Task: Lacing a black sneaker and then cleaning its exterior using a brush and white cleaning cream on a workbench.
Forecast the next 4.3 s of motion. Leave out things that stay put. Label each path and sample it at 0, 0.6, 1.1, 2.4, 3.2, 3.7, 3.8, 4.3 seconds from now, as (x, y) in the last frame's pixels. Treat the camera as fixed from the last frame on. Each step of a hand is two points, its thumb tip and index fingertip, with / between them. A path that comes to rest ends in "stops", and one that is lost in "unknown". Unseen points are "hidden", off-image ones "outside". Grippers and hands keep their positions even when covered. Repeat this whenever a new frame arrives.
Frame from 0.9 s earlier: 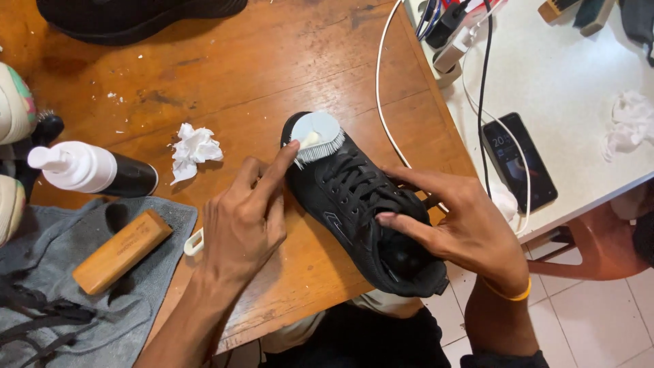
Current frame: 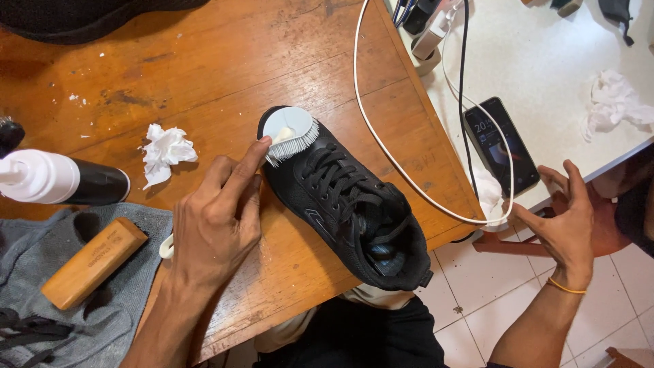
black lace-up sneaker: (345, 202) (345, 202) (345, 202) (345, 202) (334, 197) (337, 212) (329, 209) (331, 226)
light blue brush with cream handle: (274, 143) (274, 141) (275, 140) (236, 125) (207, 143) (282, 186) (183, 131) (254, 173)
black smartphone: (501, 146) (523, 140) (511, 139) (486, 77) stops
left hand: (249, 180)/(263, 140) (252, 178)/(263, 138) (254, 178)/(264, 136) (223, 166)/(224, 126) (212, 168)/(232, 111) (277, 203)/(314, 159) (216, 161)/(249, 110) (256, 192)/(286, 152)
right hand: (510, 205)/(563, 158) (521, 187)/(583, 157) (511, 185)/(569, 153) (509, 196)/(492, 182) (334, 270)/(362, 240) (339, 273)/(333, 261) (326, 282)/(327, 274) (302, 290)/(329, 322)

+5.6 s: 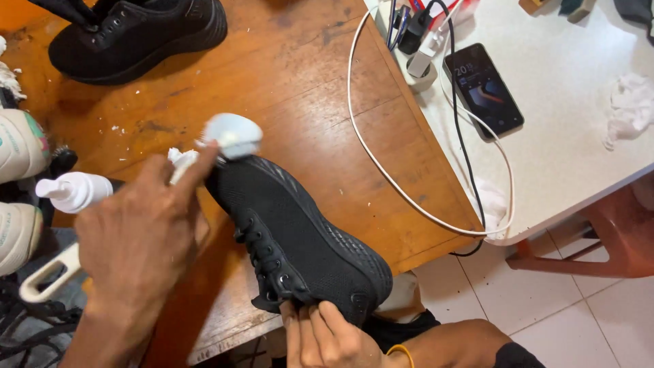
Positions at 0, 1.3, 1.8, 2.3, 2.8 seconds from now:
black lace-up sneaker: (298, 240) (306, 237) (306, 237) (308, 241) (306, 226)
light blue brush with cream handle: (182, 169) (195, 180) (236, 232) (216, 195) (211, 183)
left hand: (210, 205)/(226, 156) (236, 202)/(239, 152) (232, 252)/(264, 194) (216, 224)/(251, 175) (213, 204)/(222, 154)
right hand: (283, 304)/(301, 328) (282, 298)/(313, 327) (283, 298)/(308, 324) (282, 301)/(313, 335) (294, 279)/(307, 285)

